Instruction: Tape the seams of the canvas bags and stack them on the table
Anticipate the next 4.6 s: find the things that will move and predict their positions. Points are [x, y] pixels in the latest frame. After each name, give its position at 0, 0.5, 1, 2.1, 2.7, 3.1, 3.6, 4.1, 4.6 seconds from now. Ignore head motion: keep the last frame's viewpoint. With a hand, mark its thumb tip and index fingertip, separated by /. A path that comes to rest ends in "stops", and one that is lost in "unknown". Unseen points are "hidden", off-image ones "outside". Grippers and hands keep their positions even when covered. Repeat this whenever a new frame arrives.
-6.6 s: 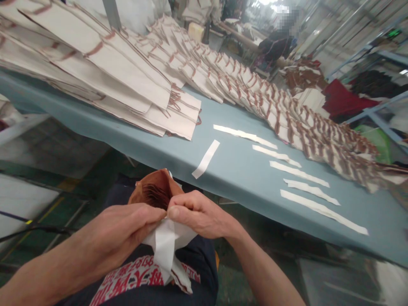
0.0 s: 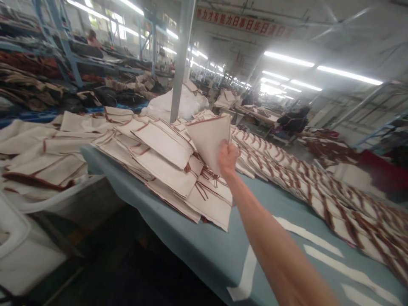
cream canvas bag with brown lining: [210, 143] [288, 295] outside outside outside outside outside outside outside
right hand: [220, 137]/[214, 144] [371, 239]/[322, 254] outside outside outside outside outside outside outside

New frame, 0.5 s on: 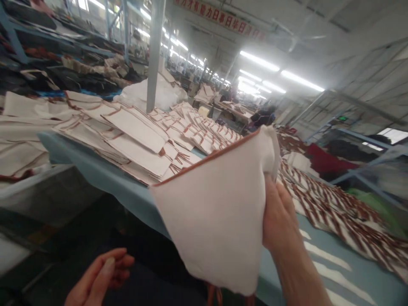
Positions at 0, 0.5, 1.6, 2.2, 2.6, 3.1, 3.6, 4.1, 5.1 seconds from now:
cream canvas bag with brown lining: [217, 212] outside [165, 297] [150, 305] outside outside outside outside outside
right hand: [255, 171]/[240, 190] outside outside/[178, 304] outside outside outside outside outside outside

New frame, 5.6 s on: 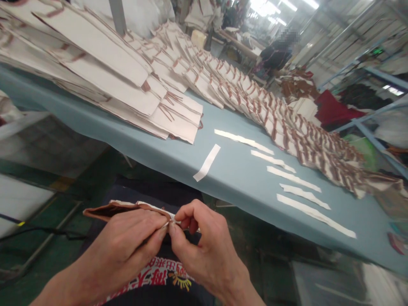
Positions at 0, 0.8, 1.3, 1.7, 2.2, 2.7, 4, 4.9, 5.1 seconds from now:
cream canvas bag with brown lining: [147, 216] [162, 240] [152, 220] [151, 212] [153, 210] [160, 248] [164, 249] [166, 244] [163, 244]
left hand: [161, 226]/[169, 234] [167, 218]/[157, 237] [162, 215]/[156, 233] [161, 211]/[158, 227] [160, 215]/[154, 235] [146, 242]/[149, 255] [164, 241]/[162, 263] [160, 227]/[151, 246] [157, 221]/[155, 237]
right hand: [177, 226]/[174, 233] [159, 221]/[169, 221] [158, 222]/[170, 219] [158, 223]/[165, 226] [162, 229]/[166, 234] [156, 241]/[149, 229] [152, 280]/[180, 238] [159, 213]/[183, 222] [167, 213]/[174, 218]

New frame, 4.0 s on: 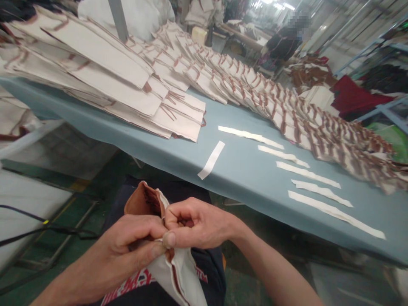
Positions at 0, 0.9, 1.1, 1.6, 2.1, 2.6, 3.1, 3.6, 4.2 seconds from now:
cream canvas bag with brown lining: [166, 247] [168, 241] [166, 242] [171, 235] [159, 215] stops
left hand: [167, 238]/[165, 260] [163, 224]/[155, 243] [160, 218]/[159, 234] [174, 210]/[158, 228] [166, 199]/[169, 214] [165, 203]/[164, 212] [170, 208]/[165, 218] [172, 203]/[170, 210] [167, 202]/[172, 213]
right hand: [151, 276]/[181, 236] [158, 211]/[185, 219] [168, 211]/[175, 215] [172, 203]/[169, 198] [173, 207]/[176, 207] [158, 220]/[170, 222] [164, 222]/[175, 223] [162, 219]/[174, 223] [167, 206]/[176, 223]

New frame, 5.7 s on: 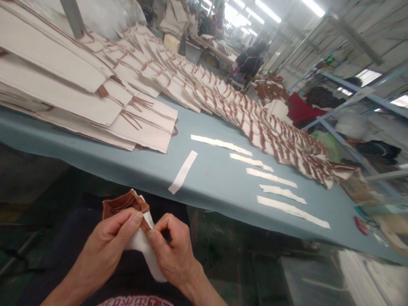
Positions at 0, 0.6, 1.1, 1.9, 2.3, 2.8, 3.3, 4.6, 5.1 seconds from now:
cream canvas bag with brown lining: [137, 231] [132, 244] [133, 247] [125, 268] [118, 270] [98, 280] [105, 269] [121, 277] [127, 274]
white tape strip: [184, 172] [184, 169] [183, 166] [146, 225] [140, 250] [127, 247] [126, 253] [160, 254] [162, 248]
left hand: [143, 216]/[140, 238] [139, 225]/[134, 253] [126, 222]/[126, 236] [142, 228]/[144, 213] [129, 236]/[140, 218] [126, 234]/[113, 254] [109, 221]/[107, 232] [143, 243]/[154, 242] [132, 252]/[151, 228]
right hand: [151, 227]/[156, 239] [174, 186]/[175, 180] [175, 176]/[176, 183] [152, 215]/[159, 241] [129, 233]/[147, 258] [105, 259]/[143, 244] [115, 267]/[145, 262] [172, 222]/[169, 232] [179, 199]/[175, 212]

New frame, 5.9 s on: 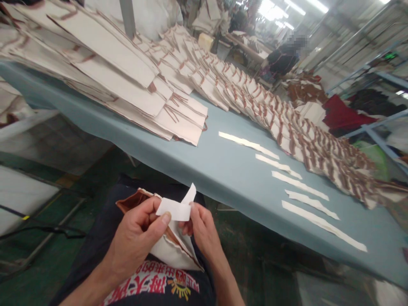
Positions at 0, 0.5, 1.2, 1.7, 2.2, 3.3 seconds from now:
cream canvas bag with brown lining: [163, 236] [161, 233] [149, 227] [142, 230] [145, 230] [163, 225]
white tape strip: [182, 209] [171, 210] [173, 219] [163, 227] [162, 233] [171, 231]
left hand: [177, 218]/[170, 220] [173, 220]/[166, 230] [141, 203]/[139, 236] [144, 233]/[132, 251] unknown
right hand: [191, 199]/[190, 215] [165, 211]/[172, 214] [176, 211]/[175, 223] [165, 219]/[167, 229] [165, 225]/[162, 237] [173, 224]/[177, 236]

